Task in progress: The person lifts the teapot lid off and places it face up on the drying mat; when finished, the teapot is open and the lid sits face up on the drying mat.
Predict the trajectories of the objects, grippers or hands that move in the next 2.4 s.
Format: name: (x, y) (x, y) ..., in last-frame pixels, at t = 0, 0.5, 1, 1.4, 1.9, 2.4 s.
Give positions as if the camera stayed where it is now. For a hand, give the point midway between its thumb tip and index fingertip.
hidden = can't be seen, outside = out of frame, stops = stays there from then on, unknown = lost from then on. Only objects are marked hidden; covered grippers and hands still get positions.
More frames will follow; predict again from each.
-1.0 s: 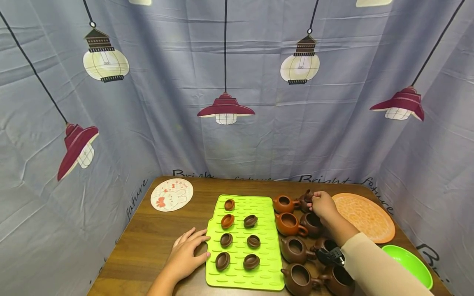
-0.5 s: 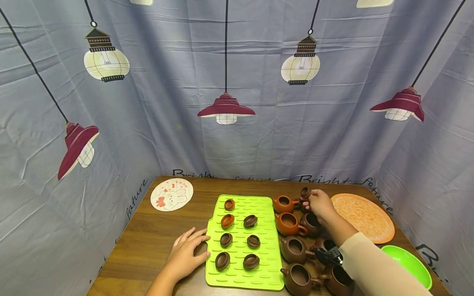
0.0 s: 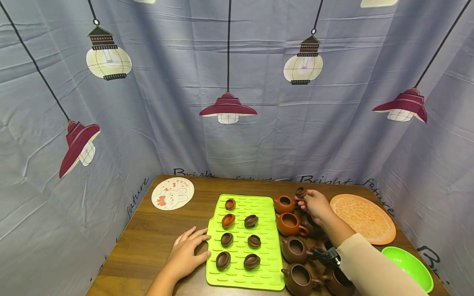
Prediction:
small dark brown clay teapot lid: (301, 192) (290, 193) (274, 193) (259, 195) (252, 205) (254, 206)
right hand: (305, 194) (295, 194) (280, 194) (266, 197) (260, 205) (262, 208)

